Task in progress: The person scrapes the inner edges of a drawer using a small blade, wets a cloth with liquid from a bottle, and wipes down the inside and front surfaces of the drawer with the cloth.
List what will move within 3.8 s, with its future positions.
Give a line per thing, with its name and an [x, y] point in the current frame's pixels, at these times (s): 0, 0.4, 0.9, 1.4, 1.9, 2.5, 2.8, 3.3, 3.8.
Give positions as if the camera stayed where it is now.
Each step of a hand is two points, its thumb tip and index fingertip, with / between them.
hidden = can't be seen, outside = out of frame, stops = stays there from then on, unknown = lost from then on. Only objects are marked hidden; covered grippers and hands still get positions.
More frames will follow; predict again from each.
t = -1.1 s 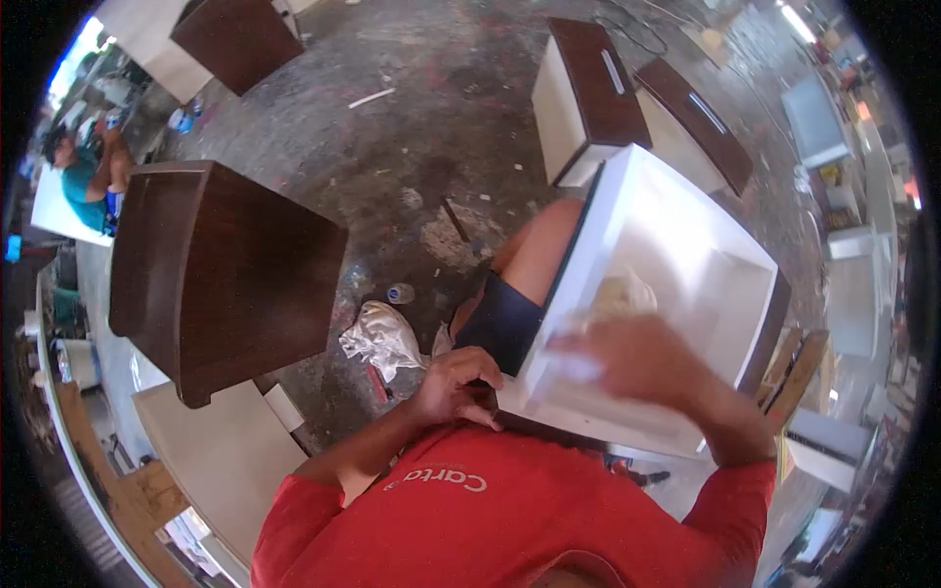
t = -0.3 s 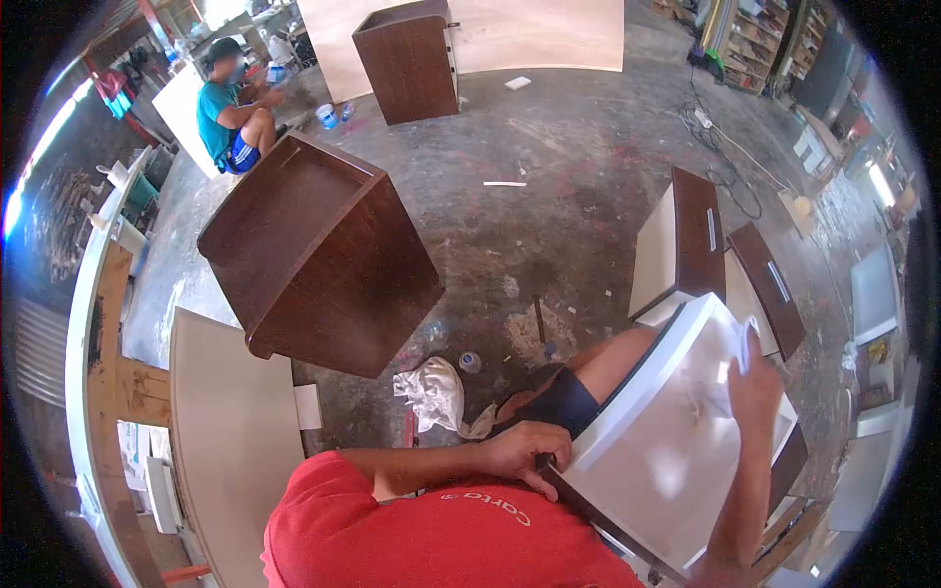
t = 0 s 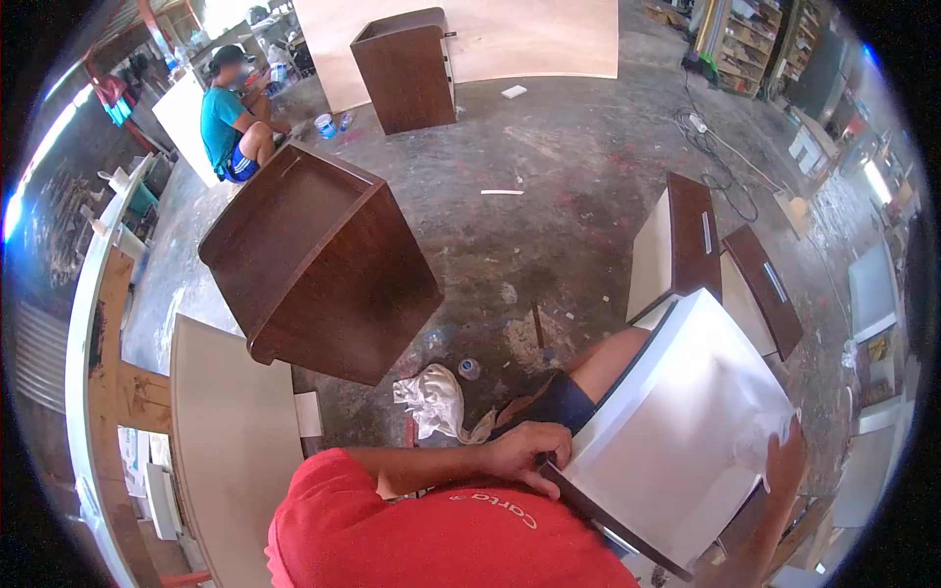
white drawer with dark brown front and silver handle: [673, 434] [682, 442] [676, 437] [659, 425] [706, 499] [696, 459] [722, 409] [719, 396] [712, 381]
small white wiping cloth: [759, 437] [708, 529] [668, 558] [667, 535] [752, 533] [781, 495] [803, 410] [787, 376] [771, 371]
left hand: [555, 497]/[554, 466] [551, 479]/[561, 458] [621, 442]/[616, 378] [572, 431]/[585, 400] [717, 415]/[707, 381] [652, 351]/[635, 344] [676, 345]/[671, 353] [687, 358]/[680, 366] [696, 352]/[689, 358]
right hand: [776, 439]/[794, 416] [719, 525]/[734, 516] [686, 566]/[703, 553] [683, 558]/[683, 530] [744, 548]/[749, 535] [769, 500]/[780, 495] [795, 423]/[801, 422] [784, 390]/[793, 387] [774, 387]/[780, 375]

